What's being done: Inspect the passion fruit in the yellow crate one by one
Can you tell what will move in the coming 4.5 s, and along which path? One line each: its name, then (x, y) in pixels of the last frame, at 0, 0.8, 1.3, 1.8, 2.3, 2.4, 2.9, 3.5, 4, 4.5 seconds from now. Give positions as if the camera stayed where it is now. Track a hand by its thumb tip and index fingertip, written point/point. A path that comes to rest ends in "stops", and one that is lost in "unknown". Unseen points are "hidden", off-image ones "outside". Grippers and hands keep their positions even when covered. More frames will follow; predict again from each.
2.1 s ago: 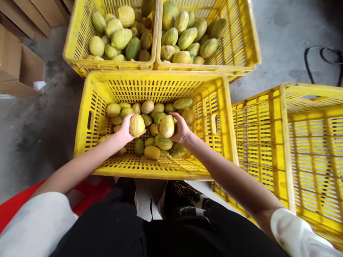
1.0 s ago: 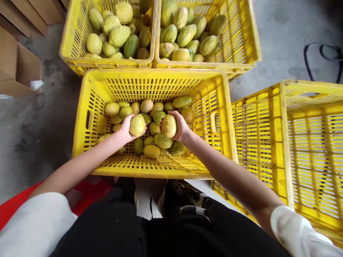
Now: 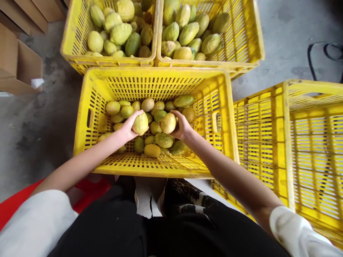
left hand: (142, 109)/(141, 112) (138, 108)/(138, 111) (134, 109)/(140, 111) (139, 107)/(139, 111) (136, 108)/(138, 113) (137, 108)/(138, 113) (141, 110)/(140, 111) (139, 106)/(139, 112) (140, 110)/(138, 113) (144, 111)/(140, 113)
right hand: (168, 109)/(166, 113) (169, 105)/(166, 110) (167, 108)/(163, 110) (162, 107)/(165, 110) (164, 109)/(166, 110) (162, 109)/(166, 110) (166, 104)/(167, 109) (168, 105)/(169, 108) (167, 103)/(166, 108) (167, 99)/(167, 109)

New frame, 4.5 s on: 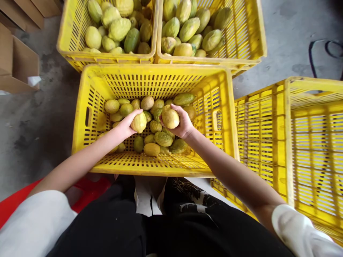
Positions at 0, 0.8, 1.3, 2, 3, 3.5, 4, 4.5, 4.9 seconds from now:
left hand: (144, 109)/(140, 111) (139, 104)/(140, 112) (135, 102)/(135, 108) (137, 101)/(138, 108) (143, 110)/(140, 113) (140, 109)/(136, 112) (141, 104)/(137, 110) (142, 103)/(139, 110) (138, 102)/(140, 110)
right hand: (166, 97)/(167, 107) (171, 97)/(168, 106) (166, 105)/(166, 108) (169, 98)/(165, 104) (171, 102)/(167, 104) (164, 100)/(167, 106) (167, 101)/(163, 105) (165, 99)/(163, 106) (167, 100)/(161, 106)

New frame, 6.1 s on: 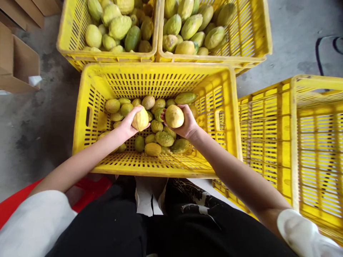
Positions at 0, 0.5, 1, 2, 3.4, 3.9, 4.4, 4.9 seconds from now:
left hand: (143, 103)/(140, 107) (136, 101)/(138, 106) (137, 103)/(139, 107) (138, 105)/(140, 110) (144, 106)/(145, 112) (147, 106)/(146, 113) (143, 104)/(143, 110) (143, 107)/(146, 113)

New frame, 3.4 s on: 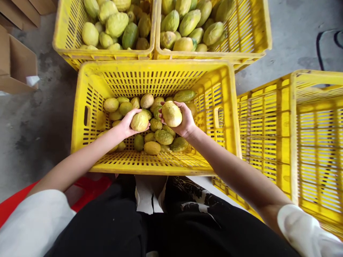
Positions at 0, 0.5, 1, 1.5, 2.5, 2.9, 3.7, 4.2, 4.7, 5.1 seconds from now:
right hand: (169, 98)/(163, 102) (169, 95)/(165, 102) (165, 102)/(165, 106) (168, 102)/(167, 104) (166, 102)/(166, 108) (168, 99)/(165, 106) (168, 101)/(167, 104) (167, 99)/(167, 103) (164, 100)/(162, 106) (164, 101)/(164, 105)

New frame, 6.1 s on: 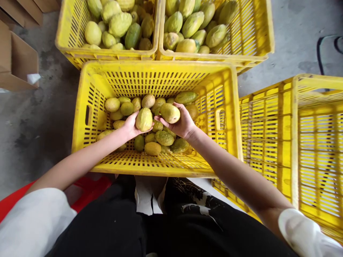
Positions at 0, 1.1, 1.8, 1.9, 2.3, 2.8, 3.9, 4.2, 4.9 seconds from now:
oblong yellow-green passion fruit: (170, 113) (171, 114) (168, 119) (168, 118) (166, 120) (169, 121) (168, 121) (168, 121) (171, 119)
right hand: (168, 101)/(162, 104) (168, 96)/(165, 105) (164, 100)/(161, 107) (164, 100)/(160, 106) (162, 104)/(158, 108) (164, 104)/(161, 107) (162, 107)/(162, 109) (162, 107)/(161, 109) (168, 105)/(165, 109)

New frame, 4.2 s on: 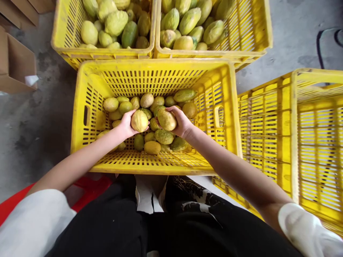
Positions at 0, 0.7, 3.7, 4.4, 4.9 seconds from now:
wrinkled yellow passion fruit: (139, 121) hidden (119, 36) stops
oblong yellow-green passion fruit: (167, 119) (170, 118) hidden (181, 125) (181, 125)
smooth yellow passion fruit: (116, 124) (116, 124) hidden hidden (123, 127)
right hand: (161, 106)/(159, 107) (166, 104)/(164, 108) (157, 103)/(151, 91) (152, 122)/(151, 122) (148, 132)/(147, 126)

